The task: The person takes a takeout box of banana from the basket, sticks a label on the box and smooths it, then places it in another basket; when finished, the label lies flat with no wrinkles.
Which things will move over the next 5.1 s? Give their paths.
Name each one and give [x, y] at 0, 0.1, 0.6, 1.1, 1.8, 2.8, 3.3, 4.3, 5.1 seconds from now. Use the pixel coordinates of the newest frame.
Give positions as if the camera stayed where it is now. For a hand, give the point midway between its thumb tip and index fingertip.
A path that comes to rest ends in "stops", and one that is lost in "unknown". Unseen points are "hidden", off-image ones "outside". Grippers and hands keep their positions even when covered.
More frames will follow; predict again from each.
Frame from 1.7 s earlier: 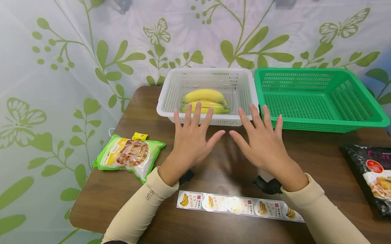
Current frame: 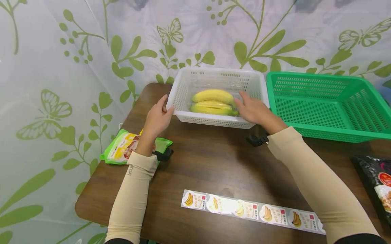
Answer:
clear plastic box of bananas: [215, 100] [215, 100] [213, 99] [212, 100] [211, 98] [217, 96] [221, 97] [231, 107] [237, 141]
left hand: [172, 101] [173, 101] [175, 105] [175, 107] stops
right hand: [240, 93] [239, 93] [240, 96] [238, 98] [238, 96] [248, 93] [255, 95] [274, 106] [282, 141]

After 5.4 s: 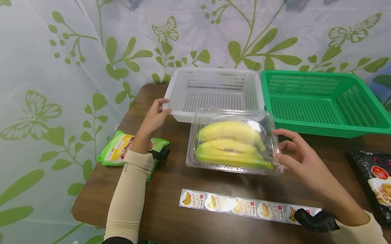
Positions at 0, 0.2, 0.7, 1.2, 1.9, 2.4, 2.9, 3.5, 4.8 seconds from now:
clear plastic box of bananas: [233, 141] [234, 147] [235, 154] stops
left hand: [171, 104] [171, 104] [171, 104] [171, 105] [171, 105] [162, 97] [167, 113] [196, 177] [195, 201]
right hand: [277, 142] [278, 149] [275, 156] [274, 158] [274, 157] [287, 155] [245, 183] [219, 198] [213, 200]

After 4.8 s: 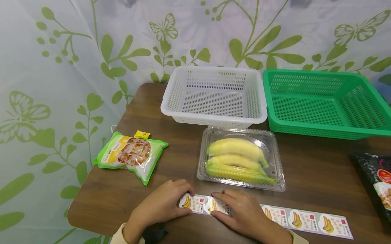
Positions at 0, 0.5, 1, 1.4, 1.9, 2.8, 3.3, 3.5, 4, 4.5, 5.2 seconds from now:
banana label sticker: [192, 204] [192, 204] [192, 204] [190, 204] [193, 206] [193, 208] [198, 190] [203, 180] [213, 166] [227, 158] [243, 154]
left hand: [195, 206] [196, 205] [195, 206] [192, 199] [192, 200] [189, 203] [193, 186] [198, 176] [207, 160] [222, 152] [239, 149]
right hand: [214, 205] [214, 205] [214, 205] [213, 205] [213, 204] [213, 204] [214, 206] [216, 206] [275, 166] [286, 152] [281, 153]

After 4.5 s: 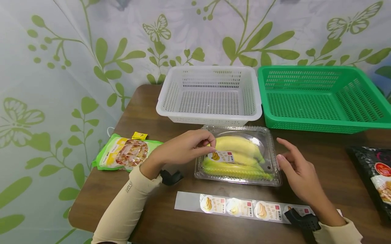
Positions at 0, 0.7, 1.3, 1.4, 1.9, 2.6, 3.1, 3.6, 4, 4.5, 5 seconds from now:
banana label sticker: [221, 157] [237, 152] stops
left hand: [216, 151] [233, 147] [233, 143] [233, 142] [234, 142] [235, 141] [231, 136] [206, 136] [200, 139] [201, 138] [204, 142]
right hand: [282, 149] [277, 150] [276, 150] [276, 150] [276, 150] [276, 150] [276, 151] [283, 149] [311, 142] [385, 129] outside

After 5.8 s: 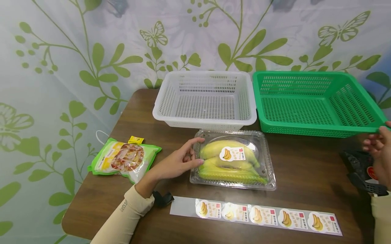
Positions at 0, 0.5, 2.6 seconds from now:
clear plastic box of bananas: [233, 159] [232, 158] [270, 125]
banana label sticker: [233, 154] [232, 154] [267, 116]
left hand: [206, 152] [206, 152] [232, 114]

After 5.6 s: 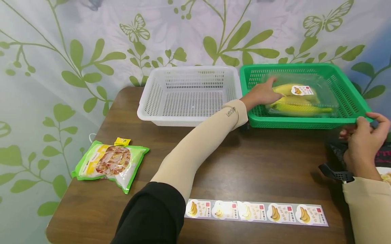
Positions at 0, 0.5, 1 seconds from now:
left hand: [285, 86] [279, 90] [260, 89]

